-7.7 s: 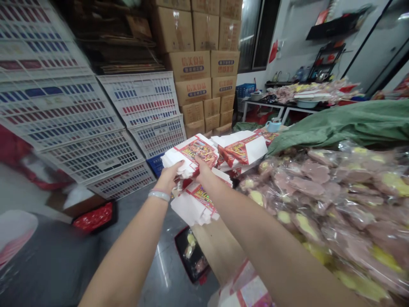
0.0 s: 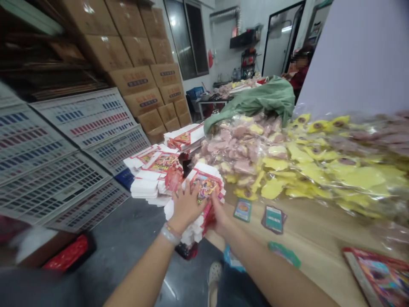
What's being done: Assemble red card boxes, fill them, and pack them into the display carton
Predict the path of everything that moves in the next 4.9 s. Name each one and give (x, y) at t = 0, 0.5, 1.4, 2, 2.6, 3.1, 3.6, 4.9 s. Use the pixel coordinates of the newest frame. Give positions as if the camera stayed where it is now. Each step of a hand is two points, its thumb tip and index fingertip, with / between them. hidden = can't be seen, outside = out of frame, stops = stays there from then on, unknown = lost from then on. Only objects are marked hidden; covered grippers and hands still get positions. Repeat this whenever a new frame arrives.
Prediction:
red card box: (380, 277) (380, 277) (380, 277) (380, 277) (380, 277) outside (385, 272) outside
green-edged trading card: (242, 210) (242, 210) (242, 210) (246, 208) (281, 216) hidden hidden hidden
purple-edged trading card: (273, 218) (273, 218) (273, 218) (273, 217) (337, 244) hidden hidden hidden
left hand: (206, 197)/(199, 182) (171, 178)/(164, 164) (249, 239)/(253, 231) (254, 218)/(254, 210) (281, 209)/(281, 211) outside outside/(403, 229) outside

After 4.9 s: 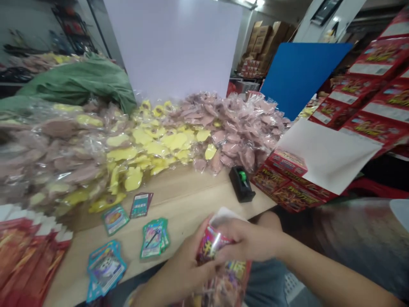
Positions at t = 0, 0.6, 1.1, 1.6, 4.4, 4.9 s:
red card box: (222, 264) (218, 278) (214, 291) (218, 192) (230, 198) (335, 150)
left hand: (220, 261)/(210, 216) (217, 259)/(192, 228) (217, 280)/(186, 229) (210, 202)/(216, 186) unknown

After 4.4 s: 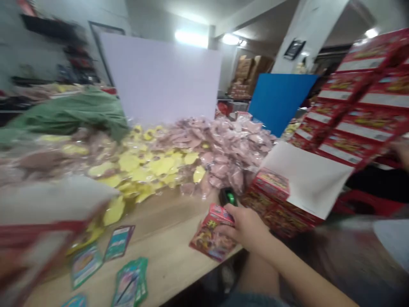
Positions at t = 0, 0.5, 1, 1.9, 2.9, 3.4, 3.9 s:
red card box: (271, 184) (271, 184) (271, 184) (285, 187) (280, 168) (287, 165) (284, 166)
red card box: (215, 232) (313, 180) (347, 233) (296, 234) (340, 167) (322, 172) (319, 178)
red card box: hidden (263, 210) (232, 179) (209, 213) stops
right hand: (218, 224)/(226, 219) (316, 177)/(332, 175) (353, 213)/(332, 210) (302, 232)/(296, 220) (347, 162)/(348, 158) (317, 168)/(325, 147) (227, 241)/(215, 236)

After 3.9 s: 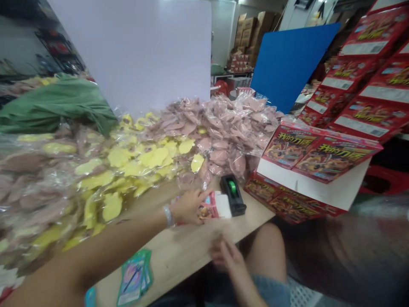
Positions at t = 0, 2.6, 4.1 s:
red card box: (208, 206) (187, 217) hidden
left hand: (205, 230)/(214, 196) (181, 222)/(189, 209) outside
right hand: (224, 234)/(213, 227) (238, 201)/(237, 205) (125, 305)/outside

